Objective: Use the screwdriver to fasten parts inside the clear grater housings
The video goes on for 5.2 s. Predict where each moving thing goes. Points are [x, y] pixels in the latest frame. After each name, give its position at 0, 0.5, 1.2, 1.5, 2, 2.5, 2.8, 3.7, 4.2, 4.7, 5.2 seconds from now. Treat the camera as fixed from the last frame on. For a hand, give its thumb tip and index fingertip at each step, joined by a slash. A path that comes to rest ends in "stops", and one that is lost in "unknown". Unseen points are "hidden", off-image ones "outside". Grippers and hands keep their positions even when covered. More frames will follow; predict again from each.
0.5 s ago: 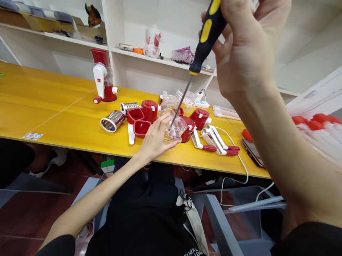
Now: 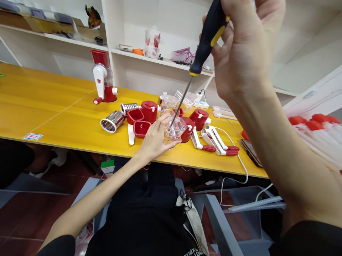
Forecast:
right hand: outside outside outside outside outside outside [225, 4]/outside [220, 4]/outside outside outside [233, 4]/outside

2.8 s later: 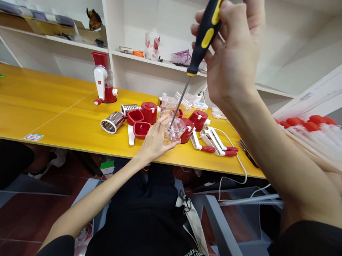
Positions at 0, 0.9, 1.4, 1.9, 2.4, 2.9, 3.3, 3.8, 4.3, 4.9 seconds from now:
right hand: [222, 11]/outside [217, 11]/outside [228, 6]/outside [231, 6]/outside [230, 11]/outside [231, 5]/outside [215, 18]/outside unknown

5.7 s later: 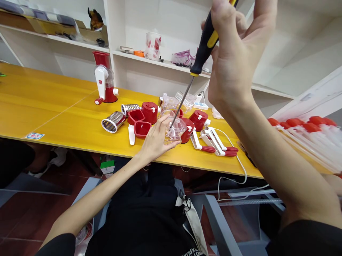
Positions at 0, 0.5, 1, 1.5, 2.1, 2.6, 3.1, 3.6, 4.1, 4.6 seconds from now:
right hand: [219, 6]/outside [236, 4]/outside [221, 0]/outside [215, 2]/outside [223, 6]/[230, 1] outside/[235, 0] outside outside [222, 1]/outside [229, 0]/outside

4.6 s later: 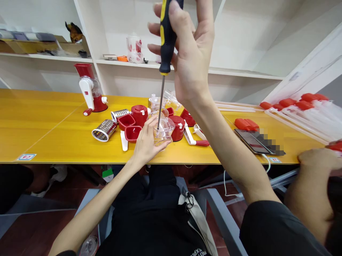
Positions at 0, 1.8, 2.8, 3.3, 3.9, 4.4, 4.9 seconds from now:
black and yellow screwdriver: [165, 65] [168, 68] [169, 65] [166, 66] [171, 65] [177, 67] [206, 54]
right hand: [173, 3]/outside [168, 14]/outside outside outside [177, 11]/[187, 1] [185, 17]/[196, 12] outside

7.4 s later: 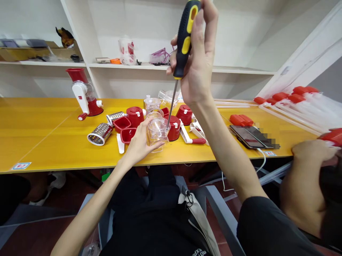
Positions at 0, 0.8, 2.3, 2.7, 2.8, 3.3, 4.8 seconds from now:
left hand: [163, 143]/[154, 117] [164, 140]/[154, 115] [169, 149]/[150, 119] [167, 147]/[151, 119] stops

